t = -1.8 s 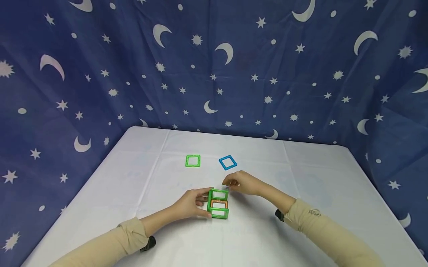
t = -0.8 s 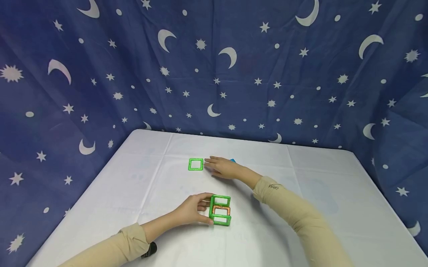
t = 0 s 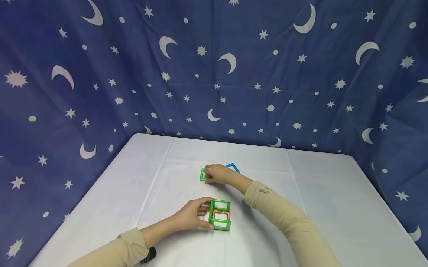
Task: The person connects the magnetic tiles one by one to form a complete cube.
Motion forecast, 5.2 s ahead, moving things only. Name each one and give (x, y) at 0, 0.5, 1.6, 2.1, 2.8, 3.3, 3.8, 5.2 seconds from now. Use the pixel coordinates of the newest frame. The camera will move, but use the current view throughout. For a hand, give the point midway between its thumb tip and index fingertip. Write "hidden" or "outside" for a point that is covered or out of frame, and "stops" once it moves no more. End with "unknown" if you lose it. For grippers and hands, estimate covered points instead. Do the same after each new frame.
green and orange magnetic tile box: (220, 215) (220, 215) (222, 211) (223, 205) (224, 201) stops
green square magnetic tile: (206, 174) (208, 174) (227, 175) (235, 183) (238, 195) (236, 200) stops
left hand: (214, 214) (215, 213) (217, 209) (217, 204) (218, 199) stops
right hand: (207, 181) (206, 177) (224, 173) (231, 180) (236, 193) (233, 199) stops

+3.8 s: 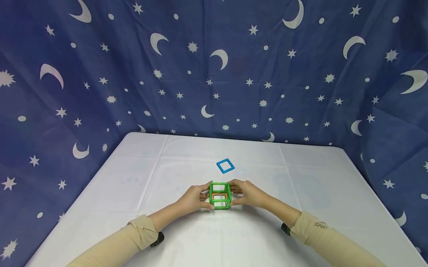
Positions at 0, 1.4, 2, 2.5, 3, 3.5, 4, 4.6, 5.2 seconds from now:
right hand: (227, 195) (228, 196) (233, 178) (231, 168) (230, 165) (228, 164) (230, 167) (232, 167) (234, 166)

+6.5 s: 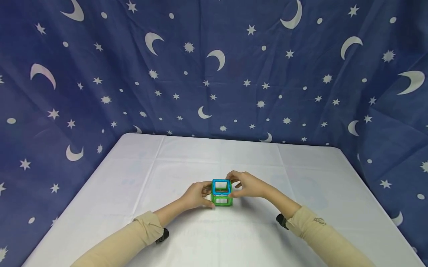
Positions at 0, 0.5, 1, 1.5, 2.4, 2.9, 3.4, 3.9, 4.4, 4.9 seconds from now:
left hand: (215, 194) (215, 194) (214, 194) (215, 194) (214, 191) (213, 190) (212, 187) (212, 178) (212, 186) (221, 196)
right hand: (226, 188) (227, 189) (226, 189) (226, 189) (229, 192) (228, 192) (228, 188) (228, 179) (232, 180) (230, 195)

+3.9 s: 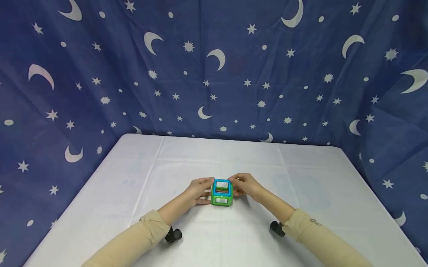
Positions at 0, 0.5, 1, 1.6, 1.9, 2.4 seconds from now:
green and orange magnetic tile box: (222, 194) (224, 195) (226, 197) (233, 196) stops
blue square magnetic tile: (222, 187) (224, 188) (226, 189) (233, 189) stops
left hand: (213, 179) (212, 187) (222, 197) (227, 196) stops
right hand: (229, 180) (233, 181) (231, 196) (238, 196) stops

